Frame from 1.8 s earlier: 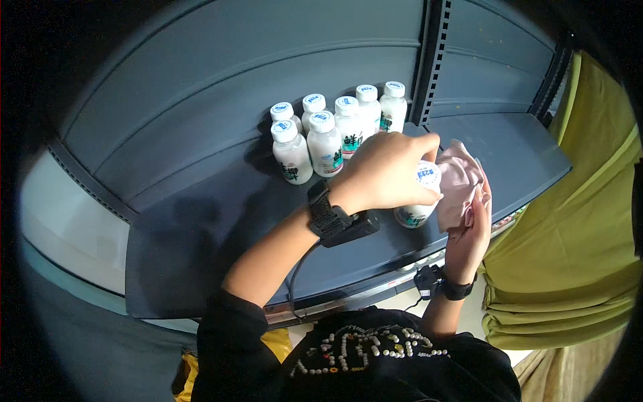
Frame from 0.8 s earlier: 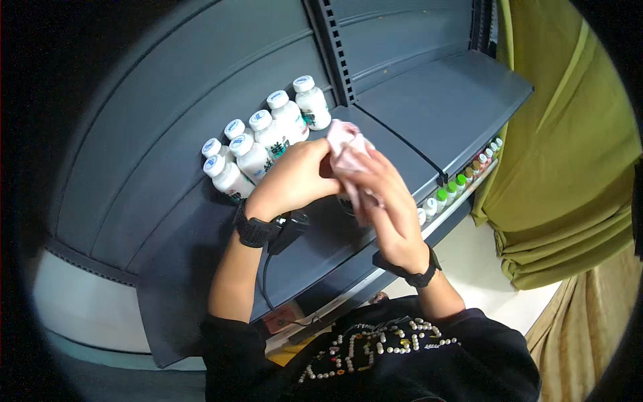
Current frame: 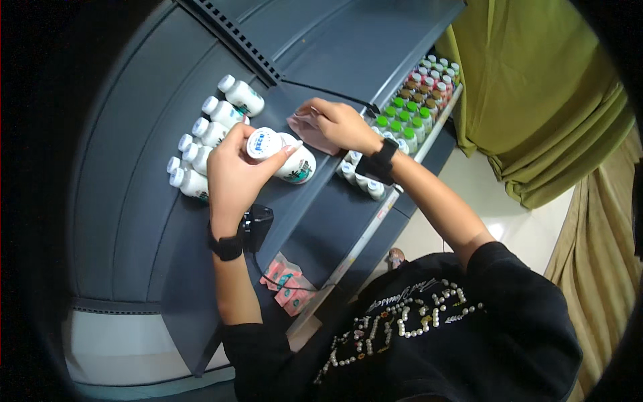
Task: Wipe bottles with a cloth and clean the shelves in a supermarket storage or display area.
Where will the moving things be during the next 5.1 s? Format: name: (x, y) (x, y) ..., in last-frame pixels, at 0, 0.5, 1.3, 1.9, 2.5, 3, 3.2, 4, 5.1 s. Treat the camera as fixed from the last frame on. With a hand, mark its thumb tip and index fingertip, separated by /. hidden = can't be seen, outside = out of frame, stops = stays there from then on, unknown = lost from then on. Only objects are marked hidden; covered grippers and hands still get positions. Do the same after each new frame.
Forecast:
pink cloth: (309, 131) (313, 131) (317, 122) (318, 118) (315, 124) (309, 132) (303, 142) (300, 151) (305, 150)
white drink bottle: (284, 158) (355, 239) (367, 197) (373, 197) (370, 200) (370, 218) stops
white drink bottle: (199, 156) (199, 156) (199, 156) (199, 156) (199, 156) (199, 156) (199, 156) (217, 173) (286, 157)
left hand: (286, 151)/(264, 148) (356, 224)/(346, 218) (370, 194)/(363, 187) (378, 195)/(371, 187) (376, 208)/(364, 186) (271, 255)/(264, 230) (174, 208)/(167, 191) (203, 165)/(185, 163) (266, 156)/(250, 146)
right hand: (314, 117)/(304, 113) (324, 124)/(309, 118) (325, 123)/(315, 117) (328, 123)/(318, 116) (323, 130)/(313, 120) (320, 140)/(312, 116) (311, 142)/(303, 126) (305, 154)/(301, 142) (318, 153)/(302, 142)

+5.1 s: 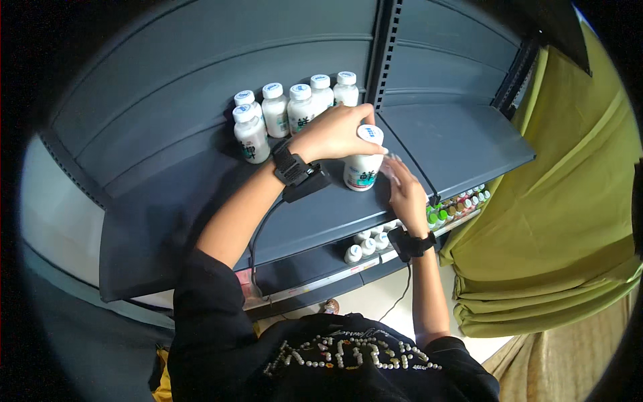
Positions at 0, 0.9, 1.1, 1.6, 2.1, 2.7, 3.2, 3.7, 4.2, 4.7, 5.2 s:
pink cloth: (388, 169) (389, 170) (384, 187) (386, 179) (373, 197) (380, 191) (357, 201) (385, 189) (384, 199) (384, 184) (379, 196)
white drink bottle: (364, 161) (369, 168) (370, 170) (370, 173) (369, 175) (360, 185) (348, 186) (368, 191) (374, 187) (369, 186) (365, 181)
left hand: (377, 151)/(366, 130) (379, 150)/(366, 132) (377, 150)/(367, 133) (375, 153)/(372, 140) (380, 159)/(377, 142) (377, 165)/(372, 150) (362, 167)/(349, 145) (381, 174)/(383, 150) (384, 177)/(377, 149) (384, 174)/(371, 150) (372, 169)/(374, 149)
right hand: (396, 179)/(390, 162) (390, 157)/(390, 139) (386, 172)/(386, 156) (395, 163)/(394, 142) (394, 163)/(374, 172) (403, 174)/(396, 150) (383, 177)/(368, 162) (417, 180)/(397, 152) (409, 182)/(391, 164) (417, 171)/(395, 148) (398, 175)/(379, 162)

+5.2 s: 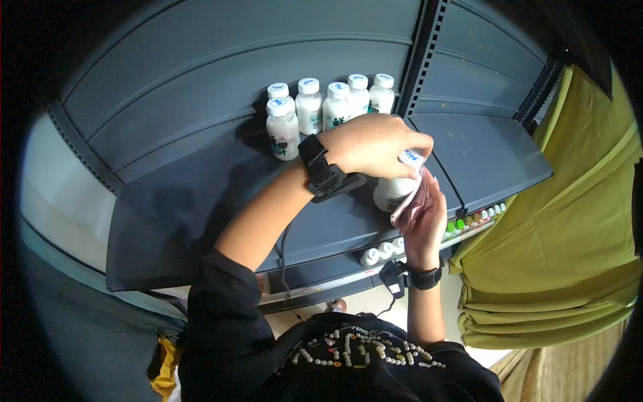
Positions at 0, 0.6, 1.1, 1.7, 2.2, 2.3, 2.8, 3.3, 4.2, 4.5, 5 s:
pink cloth: (414, 203) (424, 186) (413, 197) (423, 179) (408, 193) (409, 191) (422, 180) (421, 185) (431, 180) (437, 168) (433, 176)
white drink bottle: (397, 185) (399, 184) (397, 181) (403, 181) (396, 174) (397, 171) (405, 174) (410, 165) (416, 164) (414, 161) (419, 164)
left hand: (416, 178)/(418, 157) (422, 173)/(410, 152) (413, 171)/(414, 150) (427, 171)/(419, 149) (413, 165)/(411, 146) (414, 165)/(409, 142) (416, 165)/(433, 141) (439, 161)/(416, 135) (435, 160)/(438, 134) (433, 160)/(437, 134) (441, 165)/(435, 141)
right hand: (435, 185)/(416, 168) (450, 173)/(435, 151) (436, 180)/(420, 163) (446, 167)/(432, 151) (428, 170)/(410, 160) (432, 171)/(414, 162) (445, 162)/(421, 154) (444, 157)/(420, 152) (450, 156)/(429, 157) (461, 146)/(435, 148) (449, 153)/(428, 158)

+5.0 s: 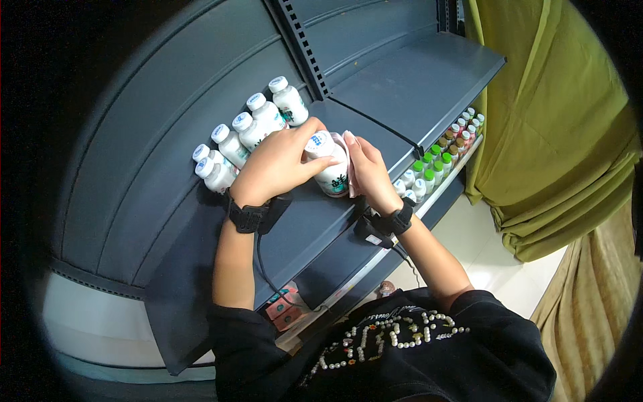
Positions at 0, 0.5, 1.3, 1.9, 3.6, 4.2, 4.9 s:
pink cloth: (349, 166) (356, 143) (376, 123) (373, 127) (360, 146) (361, 155) (367, 148)
white drink bottle: (329, 165) (337, 160) (364, 238) hidden (366, 228) stops
white drink bottle: (216, 176) (216, 176) (216, 176) (216, 176) (216, 176) (216, 176) (247, 177)
left hand: (334, 161)/(320, 140) (340, 163)/(334, 132) (366, 241)/(360, 229) (370, 205)/(364, 198) (368, 278)/(371, 258) (195, 189)/(182, 183) (238, 162)/(220, 159)
right hand: (350, 135)/(337, 152) (367, 122)/(350, 129) (389, 105)/(374, 116) (381, 110)/(375, 119) (368, 125)/(360, 138) (367, 134)/(360, 148) (375, 127)/(366, 140)

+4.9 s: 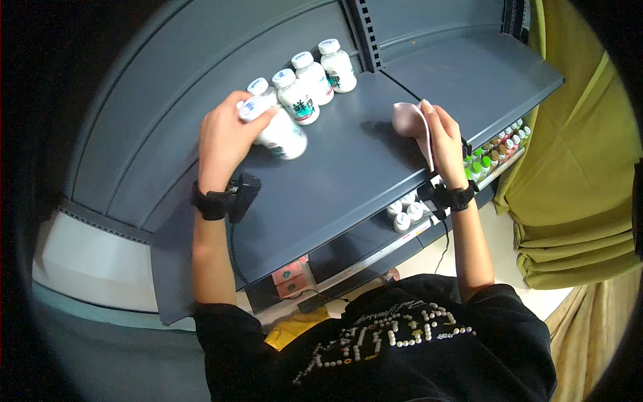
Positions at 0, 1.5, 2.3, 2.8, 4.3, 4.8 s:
pink cloth: (413, 126) (420, 130) (389, 127) (394, 139) (393, 132) (398, 121)
white drink bottle: (275, 130) (386, 142) (386, 136) (386, 131) (377, 126) (381, 130)
left hand: (269, 112)/(249, 106) (378, 126)/(367, 99) (370, 116)/(368, 96) (377, 109)/(375, 86) (380, 107)/(373, 83) (374, 115)/(378, 88)
right hand: (426, 105)/(413, 116) (441, 112)/(425, 112) (401, 108)/(389, 97) (405, 112)/(393, 102) (405, 108)/(384, 109) (414, 91)/(388, 100)

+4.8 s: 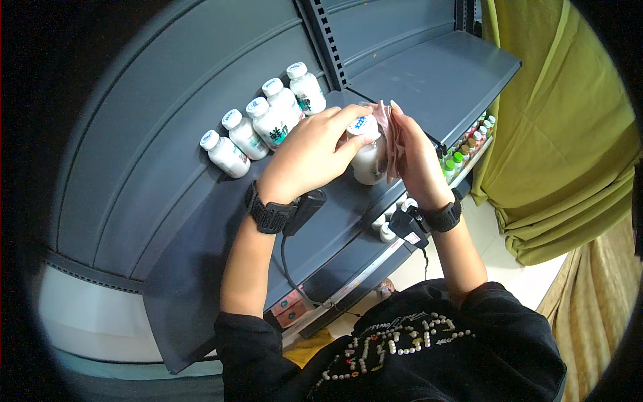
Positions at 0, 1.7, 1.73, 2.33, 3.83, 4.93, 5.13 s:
pink cloth: (388, 141) (377, 147) (374, 148) (374, 163) (395, 157) (405, 148) (417, 113)
white drink bottle: (367, 151) (355, 147) (353, 147) (354, 159) (383, 156) (412, 153) (421, 139)
left hand: (366, 138)/(365, 111) (366, 137)/(339, 121) (365, 138)/(338, 122) (361, 140)/(341, 120) (386, 131)/(364, 147) (411, 132)/(394, 154) (424, 127)/(412, 137)
right hand: (399, 109)/(375, 122) (401, 131)/(369, 124) (400, 133)/(368, 126) (394, 131)/(360, 131) (414, 133)/(378, 122) (412, 148)/(388, 137) (435, 138)/(412, 117)

